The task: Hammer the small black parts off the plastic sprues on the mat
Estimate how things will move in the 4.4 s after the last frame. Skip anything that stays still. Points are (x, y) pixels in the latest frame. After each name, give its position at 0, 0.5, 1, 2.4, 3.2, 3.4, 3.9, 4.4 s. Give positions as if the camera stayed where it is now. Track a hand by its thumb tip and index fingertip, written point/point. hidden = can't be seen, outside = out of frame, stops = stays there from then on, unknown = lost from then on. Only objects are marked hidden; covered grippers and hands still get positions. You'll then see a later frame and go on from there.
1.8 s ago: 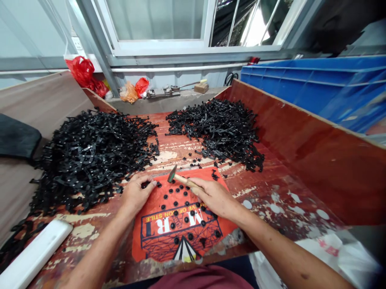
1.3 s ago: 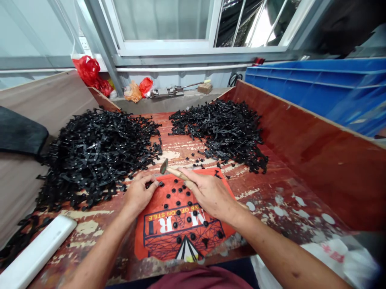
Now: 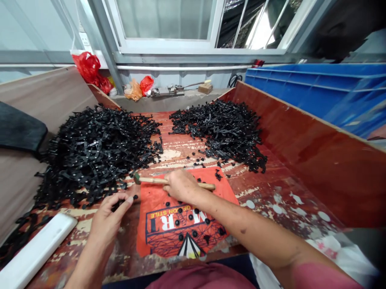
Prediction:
small hammer with green head and wooden handle: (158, 181) (192, 178) (198, 187) (185, 177) (228, 139) (256, 125) (264, 149) (232, 186)
black plastic sprue strip: (121, 202) (146, 189) (150, 189) (150, 191) hidden hidden hidden hidden
left hand: (131, 198)/(131, 200) (155, 185)/(154, 188) (158, 186)/(156, 188) (161, 193)/(158, 185) unknown
right hand: (165, 188)/(166, 186) (200, 183)/(188, 173) (206, 193)/(194, 180) (193, 187)/(187, 180) (231, 140)/(230, 141) (244, 133)/(245, 135) (244, 147)/(247, 151) (215, 206)/(211, 200)

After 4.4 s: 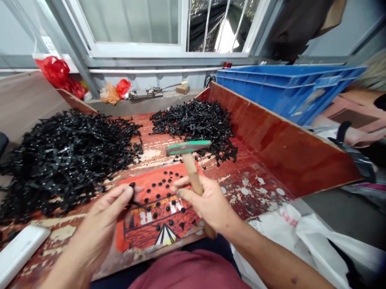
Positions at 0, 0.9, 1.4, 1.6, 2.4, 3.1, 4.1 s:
small hammer with green head and wooden handle: (192, 173) (187, 219) (194, 208) (175, 222) (186, 218) (178, 226) (186, 214)
black plastic sprue strip: (131, 197) (133, 239) (136, 238) (137, 238) (142, 237) (144, 237) (137, 212)
left hand: (137, 191)/(139, 194) (148, 232)/(146, 243) (152, 229)/(146, 244) unknown
right hand: (177, 192)/(176, 189) (196, 226)/(197, 229) (197, 212)/(197, 219) (185, 222)/(185, 226) (192, 225)/(191, 227) (191, 237)/(177, 217) (197, 222)/(181, 207)

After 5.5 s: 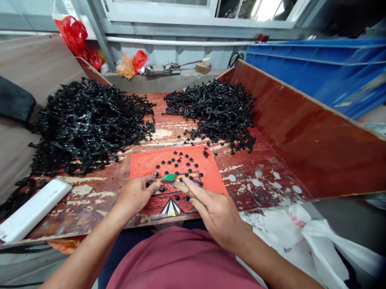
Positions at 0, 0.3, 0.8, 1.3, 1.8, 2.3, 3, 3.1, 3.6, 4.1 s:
small hammer with green head and wooden handle: (183, 188) (182, 187) (178, 186) (191, 185) (185, 189) (185, 190) (181, 186) (183, 184) (177, 192) (182, 183)
right hand: (193, 199)/(181, 181) (191, 201)/(180, 181) (189, 196)/(178, 177) (200, 194)/(187, 176) (196, 199)/(184, 181) (196, 199)/(184, 181) (194, 197)/(183, 178) (192, 197)/(181, 177) (190, 201)/(179, 182) (189, 194)/(179, 176)

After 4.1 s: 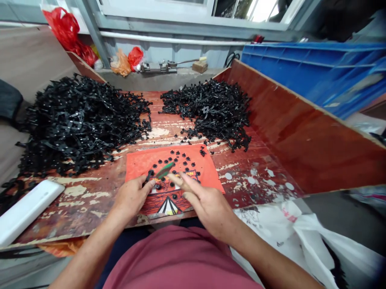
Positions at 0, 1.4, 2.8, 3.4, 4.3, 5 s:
small hammer with green head and wooden handle: (179, 182) (132, 169) (124, 226) (143, 195) (173, 190) (172, 190)
black plastic sprue strip: (147, 179) (79, 199) (120, 205) (94, 201) (123, 181) (122, 182)
left hand: (154, 181)/(151, 189) (78, 192)/(79, 194) (129, 210)/(128, 203) (111, 184)/(107, 192) (132, 178)/(129, 187) (132, 177)/(129, 186)
right hand: (187, 193)/(177, 175) (135, 184)/(132, 179) (136, 226)/(128, 222) (149, 208)/(145, 210) (178, 197)/(173, 201) (177, 198)/(172, 199)

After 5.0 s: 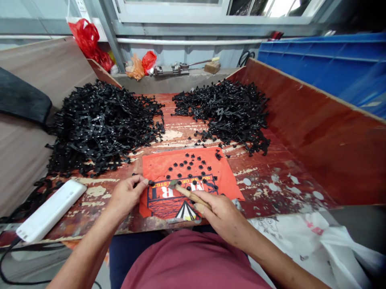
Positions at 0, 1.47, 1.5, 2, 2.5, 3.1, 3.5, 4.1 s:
small hammer with green head and wooden handle: (191, 195) (175, 182) (174, 182) (165, 184) (166, 184) (163, 182) (171, 180) (177, 170)
black plastic sprue strip: (141, 185) (140, 186) (141, 185) (138, 183) (138, 185) (137, 184) (159, 191) (166, 185)
left hand: (150, 180)/(146, 189) (149, 183)/(145, 191) (149, 183)/(145, 191) (148, 181)/(144, 186) (148, 181)/(143, 186) (148, 181)/(143, 183) (158, 175)/(153, 160) (166, 180)/(165, 168)
right hand: (197, 204)/(190, 204) (182, 189)/(169, 174) (181, 189)/(169, 175) (175, 190)/(165, 179) (173, 189)/(164, 174) (172, 186)/(165, 173) (170, 197)/(167, 188) (176, 184)/(171, 181)

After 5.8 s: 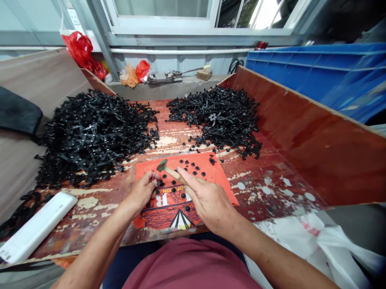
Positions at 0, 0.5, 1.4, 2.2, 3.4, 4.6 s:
small hammer with green head and wooden handle: (177, 176) (173, 183) (194, 176) (178, 170) (214, 131) (225, 172)
black plastic sprue strip: (155, 185) (155, 182) (156, 172) (154, 173) hidden hidden
left hand: (159, 181)/(159, 180) (160, 181)/(158, 180) (164, 173)/(156, 167) (165, 172)/(158, 168) unknown
right hand: (185, 188)/(175, 171) (182, 190)/(172, 176) (200, 183)/(189, 167) (186, 179)/(175, 162) (213, 130)/(214, 130) (206, 171)/(209, 173)

